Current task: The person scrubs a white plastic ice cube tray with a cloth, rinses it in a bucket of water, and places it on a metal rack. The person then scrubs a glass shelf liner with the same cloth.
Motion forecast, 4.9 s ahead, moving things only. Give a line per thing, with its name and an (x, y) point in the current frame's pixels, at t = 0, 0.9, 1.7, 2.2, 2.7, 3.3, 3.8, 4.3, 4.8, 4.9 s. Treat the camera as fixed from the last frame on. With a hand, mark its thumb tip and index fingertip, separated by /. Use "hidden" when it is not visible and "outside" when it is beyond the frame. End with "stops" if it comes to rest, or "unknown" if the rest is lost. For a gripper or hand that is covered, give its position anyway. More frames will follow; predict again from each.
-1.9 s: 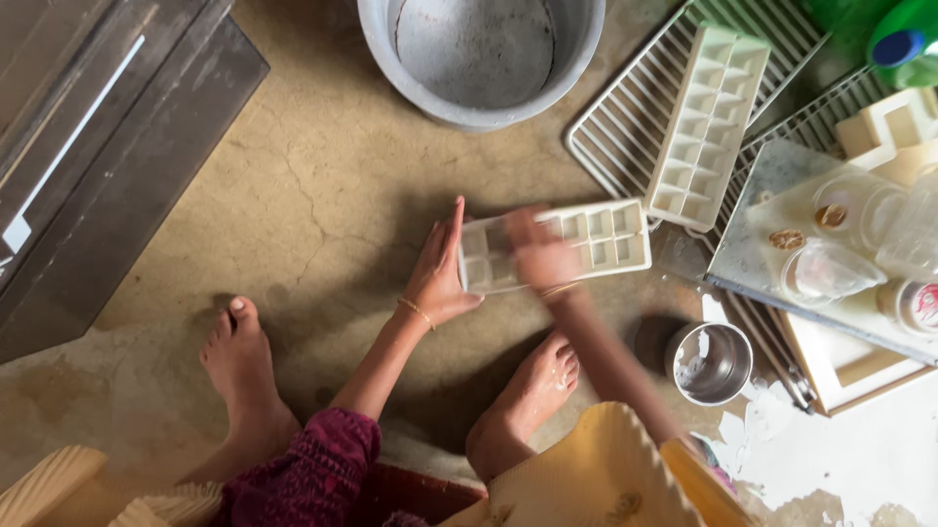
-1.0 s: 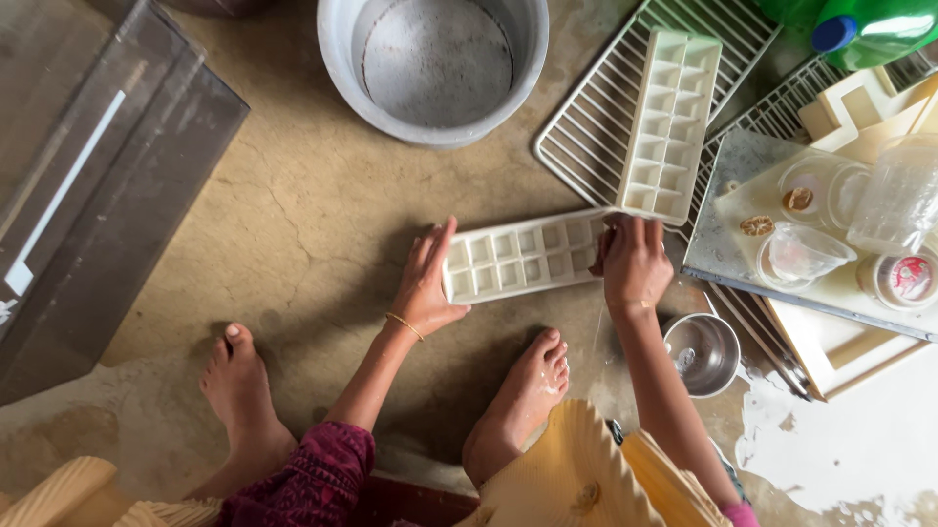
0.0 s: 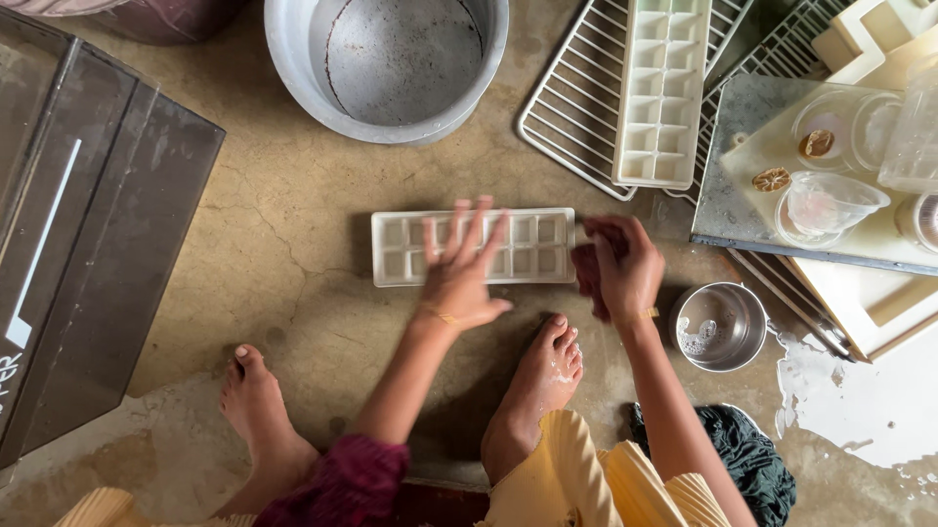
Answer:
white plastic ice cube tray: (473, 247) (475, 243) (473, 247) (564, 158) (534, 271) (542, 239) (530, 232) (533, 228) (507, 247) (500, 240)
dark red cloth: (591, 274) (587, 277) (583, 325) (603, 306) (634, 272) (624, 251) (490, 274) (528, 262) (646, 224) (647, 233)
left hand: (508, 307)/(499, 206) (531, 287)/(519, 205) (523, 286)/(517, 198) (636, 193)/(508, 106) (473, 254)/(481, 202) (483, 268)/(479, 227) (463, 262)/(474, 226) (461, 262)/(472, 225) (446, 255)/(445, 233) (436, 249)/(434, 232)
right hand: (601, 236)/(599, 222) (580, 262)/(587, 243) (587, 290)/(588, 285) (582, 291)/(612, 254) (633, 260)/(621, 244) (625, 219)/(649, 182) (476, 284)/(475, 271) (518, 258)/(512, 248) (657, 185)/(662, 183) (668, 195)/(669, 195)

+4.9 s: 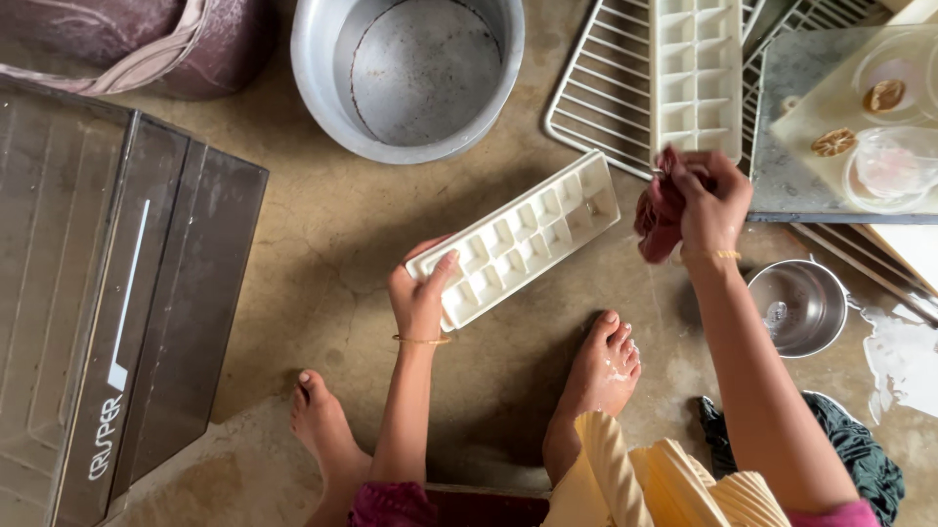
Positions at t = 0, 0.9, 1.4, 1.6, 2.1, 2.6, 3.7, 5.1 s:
white plastic ice cube tray: (514, 240) (495, 233) (488, 251) (487, 253) (507, 256) (511, 259) (504, 263) (508, 267)
dark red cloth: (663, 209) (607, 198) (585, 196) (590, 221) (628, 280) (631, 252) (431, 255) (618, 294)
left hand: (454, 257)/(450, 242) (423, 257)/(428, 256) (415, 266)/(404, 269) (415, 265)/(406, 272) (347, 257)/(402, 228) (403, 247)/(417, 233) (419, 249)/(427, 214) (408, 240)/(423, 217)
right hand: (678, 168)/(679, 168) (610, 182)/(615, 175) (573, 168)/(570, 155) (589, 190)/(584, 187) (620, 241)/(610, 237) (632, 238)/(615, 237) (406, 256)/(413, 236) (617, 284)/(606, 266)

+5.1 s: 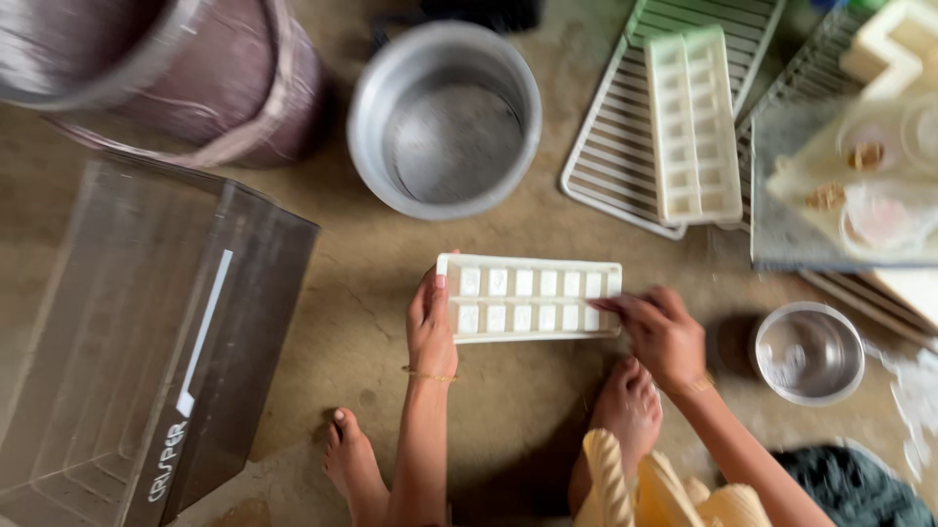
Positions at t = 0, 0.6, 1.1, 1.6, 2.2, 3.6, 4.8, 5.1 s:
white plastic ice cube tray: (529, 299) (426, 239) (347, 342) (279, 181) (173, 118) (138, 87) (641, 118) (662, 127)
dark red cloth: (633, 322) (653, 336) stops
left hand: (441, 276)/(454, 257) (398, 222)/(428, 162) (236, 343)/(274, 310) (192, 199)/(207, 154) (62, 244)/(66, 179) (67, 83)/(72, 57) (468, 104)/(480, 97) (436, 64)/(428, 91)
right hand: (634, 314)/(622, 298) (515, 272)/(521, 240) (469, 264)/(448, 239) (451, 240)/(450, 214) (487, 243)/(471, 239) unknown

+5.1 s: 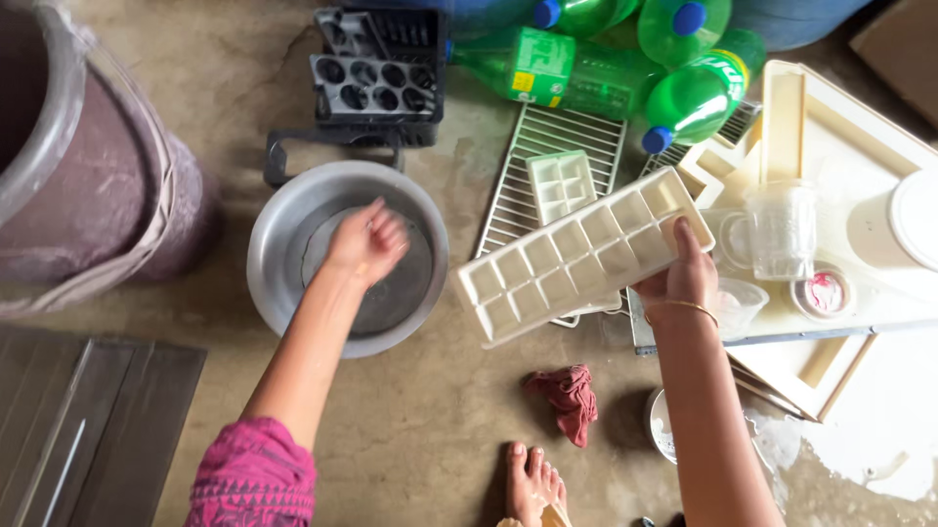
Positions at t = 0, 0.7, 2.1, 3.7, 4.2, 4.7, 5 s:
white plastic ice cube tray: (586, 256) (624, 214) (644, 216) (356, 311) (347, 305) (307, 302) (314, 296)
left hand: (387, 199)/(379, 222) (377, 249)/(381, 257) (531, 175)/(533, 180) (276, 257)/(305, 259) (261, 245)/(322, 261) (199, 238)/(275, 254) (228, 228)/(285, 247)
right hand: (686, 222)/(671, 217) (707, 166)/(698, 166) (711, 202)/(728, 196) (293, 271)/(294, 272) (450, 234)/(445, 237) (446, 238)/(439, 238) (342, 213)/(321, 229)

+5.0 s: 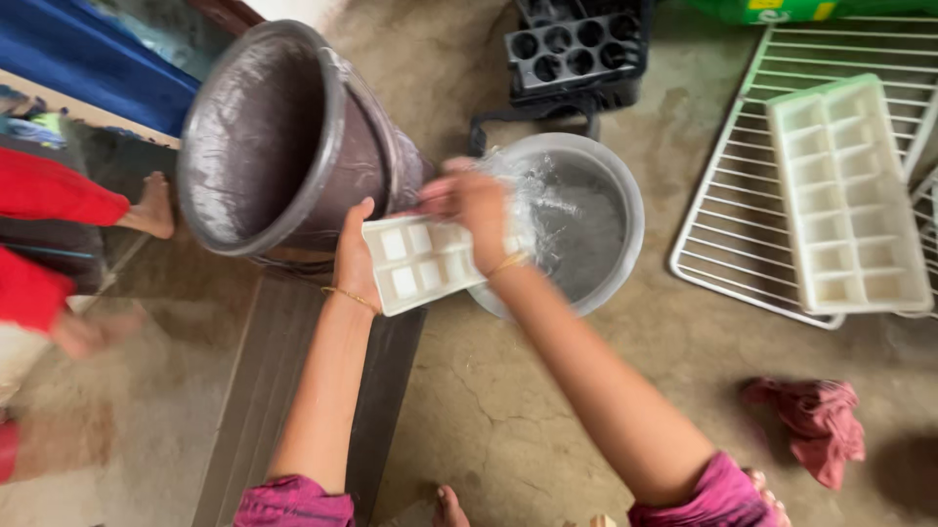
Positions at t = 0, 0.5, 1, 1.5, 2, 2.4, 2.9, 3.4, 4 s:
white plastic ice cube tray: (443, 259) (434, 261) (449, 240) (456, 235) (466, 260) (509, 138) (519, 125) (555, 112) (513, 72)
left hand: (365, 204)/(413, 215) (336, 231)/(395, 224) (325, 245)/(337, 238) (415, 271)/(363, 193) (414, 333)/(355, 283) (497, 249)/(467, 227) (466, 194)/(479, 190) (478, 166)/(494, 171) (483, 198)/(488, 201)
right hand: (460, 176)/(442, 194) (532, 175)/(544, 183) (576, 184)/(575, 189) (574, 194)/(576, 187) (552, 191)/(541, 180) (485, 91)/(496, 66) (468, 108)/(479, 89) (517, 72)/(526, 62) (482, 143)/(489, 109)

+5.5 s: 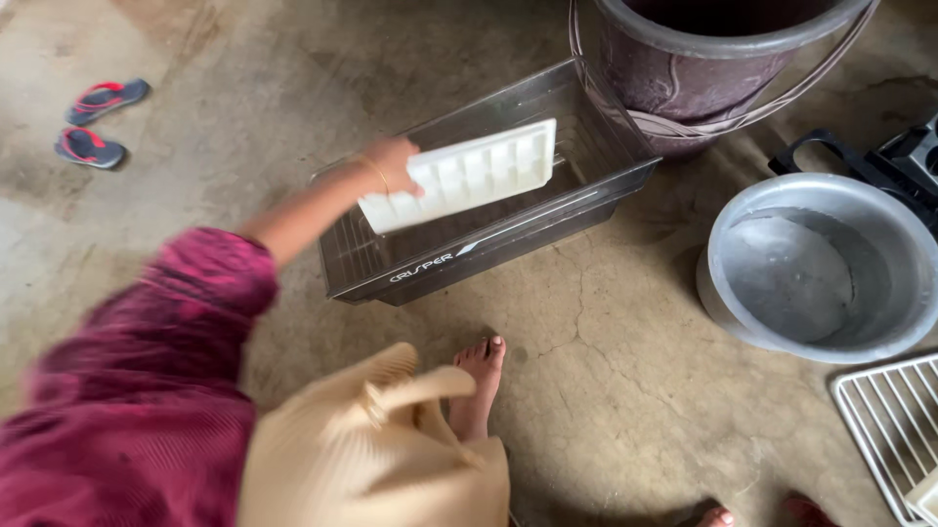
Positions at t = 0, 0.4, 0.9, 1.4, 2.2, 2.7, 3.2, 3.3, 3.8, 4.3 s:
white plastic ice cube tray: (459, 176) (446, 194) (492, 199) stops
white plastic ice cube tray: (925, 501) (925, 501) (925, 501) (887, 419) (732, 398) (915, 399) (713, 398) (710, 401) (746, 430) (729, 416)
dark red cloth: (803, 514) (803, 514) (803, 514) (803, 514) (803, 514) (803, 514) outside outside outside outside
left hand: (421, 197)/(416, 163) (411, 214)/(403, 194) (422, 187)/(427, 167) (740, 389)/(743, 372) (770, 413)/(767, 409) outside (755, 405)/(758, 399) (753, 407)/(757, 397) (769, 399)/(792, 391) (678, 362)/(688, 346)
right hand: (804, 504)/(808, 492) (824, 500)/(826, 489) outside (854, 401)/outside (835, 457)/(836, 440) outside outside outside outside outside

